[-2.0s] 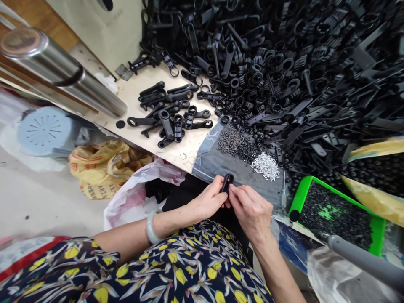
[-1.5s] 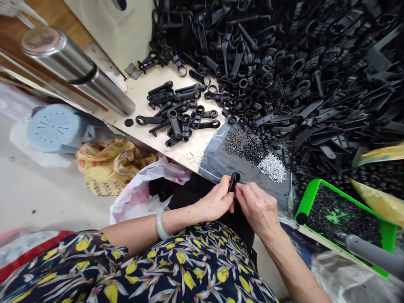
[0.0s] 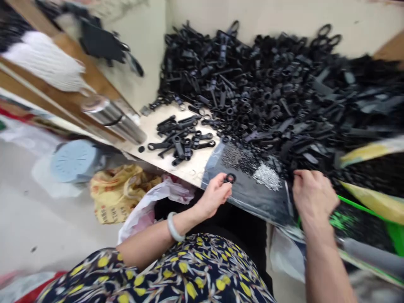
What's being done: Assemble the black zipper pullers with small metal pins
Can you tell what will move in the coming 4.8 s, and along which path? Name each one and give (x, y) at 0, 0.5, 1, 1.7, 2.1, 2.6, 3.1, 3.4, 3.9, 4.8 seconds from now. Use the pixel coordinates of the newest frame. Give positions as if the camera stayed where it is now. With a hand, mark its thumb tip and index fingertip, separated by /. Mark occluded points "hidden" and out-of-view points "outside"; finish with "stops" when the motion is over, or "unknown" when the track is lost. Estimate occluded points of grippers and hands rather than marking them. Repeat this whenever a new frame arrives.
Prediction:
black ring-ended plastic puller: (229, 179) (227, 180) (236, 181) (234, 183) (230, 181) (225, 177) (226, 182) (233, 184) (236, 183) hidden
flat black plastic lever: hidden (289, 172) (240, 189) (236, 192) (232, 189) (228, 183) (231, 186) (237, 184) (240, 185) hidden
left hand: (233, 185)/(230, 182) (231, 182)/(234, 173) (240, 186)/(243, 177) (241, 184)/(243, 181) (232, 179)/(236, 178) (228, 179)/(233, 171) (228, 185)/(229, 180) (232, 177)/(240, 172) (258, 157)/(257, 159) (252, 189)/(253, 188)
right hand: (295, 175)/(294, 173) (293, 174)/(290, 170) (243, 189)/(244, 184) (241, 188)/(238, 187) (246, 193)/(245, 189) (226, 189)/(223, 187) (238, 191)/(233, 185) (244, 192)/(239, 190) (272, 198)/(267, 194) (269, 190)/(265, 192)

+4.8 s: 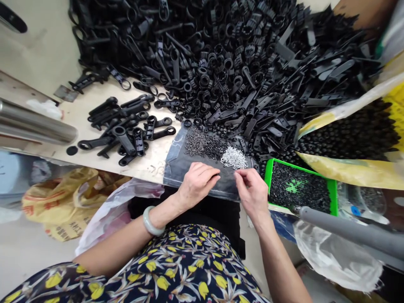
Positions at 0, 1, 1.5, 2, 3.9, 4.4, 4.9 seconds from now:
grey electric screwdriver: (350, 230) (350, 230) (350, 230) (350, 230) hidden hidden (287, 252)
left hand: (219, 177)/(221, 174) (218, 176)/(217, 176) (214, 176)/(217, 175) (215, 175)/(217, 177) (217, 177)/(215, 176) (128, 194)/(128, 180) (164, 133)/(163, 133)
right hand: (236, 174)/(233, 176) (222, 175)/(219, 176) (219, 177)/(215, 175) (300, 246)/(298, 251) unknown

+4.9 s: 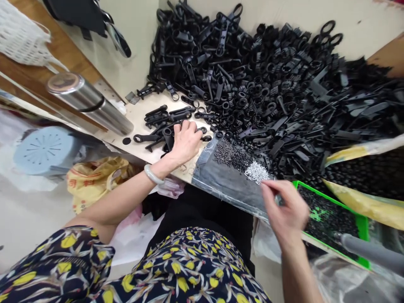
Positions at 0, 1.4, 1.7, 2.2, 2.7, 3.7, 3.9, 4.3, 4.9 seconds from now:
black ring-ended plastic puller: (205, 139) (211, 178) (211, 180) (211, 180) (214, 175) (209, 172) (211, 172) (211, 174) (211, 176)
left hand: (202, 139)/(200, 140) (219, 175)/(216, 174) (218, 177)/(215, 176) (219, 177)/(215, 177) (227, 179)/(217, 174) (225, 176)/(214, 172) (226, 176)/(217, 172) (227, 178)/(217, 173) (226, 180)/(216, 174)
right hand: (255, 181)/(253, 179) (232, 177)/(230, 175) (228, 175)/(228, 174) (229, 174)/(227, 172) (232, 182)/(231, 182) (232, 177)/(229, 177) (229, 178)/(227, 179) stops

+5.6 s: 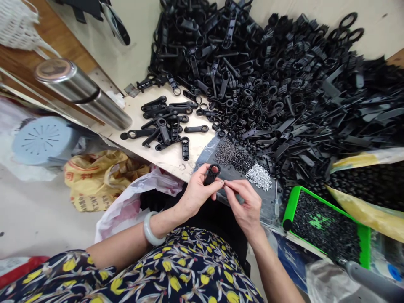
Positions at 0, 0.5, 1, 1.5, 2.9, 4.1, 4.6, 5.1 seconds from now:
black ring-ended plastic puller: (211, 176) (211, 176) (212, 178) (218, 186) (215, 185) (216, 174) (217, 177) (223, 181)
flat black plastic lever: hidden hidden hidden hidden hidden (263, 154) (239, 188) (227, 188)
left hand: (226, 181)/(217, 173) (226, 181)/(218, 175) (228, 181)/(219, 176) (221, 194)/(221, 176) (213, 199)/(216, 175) (220, 179)/(217, 169) (221, 183)/(220, 167) (233, 186)/(226, 173)
right hand: (228, 189)/(224, 184) (227, 188)/(224, 183) (227, 187)/(225, 184) (224, 192)/(222, 189) (221, 187)/(221, 194) (265, 152)/(266, 157) (241, 186)/(241, 178) (231, 194)/(229, 179)

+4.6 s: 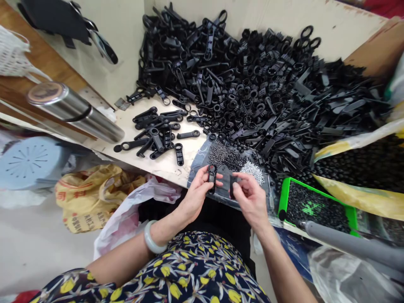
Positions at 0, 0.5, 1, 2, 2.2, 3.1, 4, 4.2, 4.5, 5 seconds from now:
black ring-ended plastic puller: (211, 178) (218, 181) (222, 181) (221, 180) (220, 181) (216, 186) (219, 181) stops
flat black plastic lever: (233, 185) (222, 187) (225, 189) (223, 191) (222, 193) (221, 195) (223, 183) (224, 182) (224, 183) (221, 185)
left hand: (216, 182)/(214, 167) (226, 183)/(219, 172) (229, 181)/(225, 172) (229, 181)/(223, 179) (226, 178)/(220, 177) (225, 191)/(223, 185) (255, 143)/(254, 143) (255, 140)/(253, 141) (251, 142)/(247, 143) (244, 148)/(243, 151)
right hand: (235, 183)/(234, 175) (226, 192)/(223, 178) (228, 199)/(226, 187) (222, 199)/(222, 187) (221, 201)/(224, 189) (216, 200)/(213, 200) (233, 189)/(225, 181) (232, 189)/(225, 181) (233, 189)/(225, 181) (227, 194)/(223, 185)

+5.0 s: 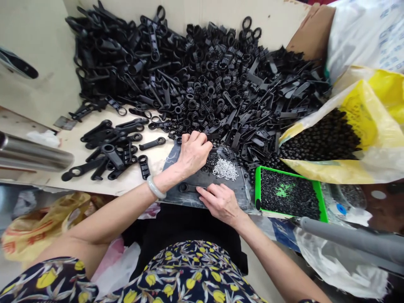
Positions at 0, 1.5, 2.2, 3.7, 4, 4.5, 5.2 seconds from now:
left hand: (210, 147)/(211, 150) (208, 192)/(213, 189) (205, 192)/(208, 188) stops
right hand: (203, 197)/(198, 188) (227, 178)/(230, 182) (228, 179)/(230, 182) (212, 198)/(202, 192) (225, 183)/(219, 175) (229, 186)/(221, 180) (287, 235)/(292, 231)

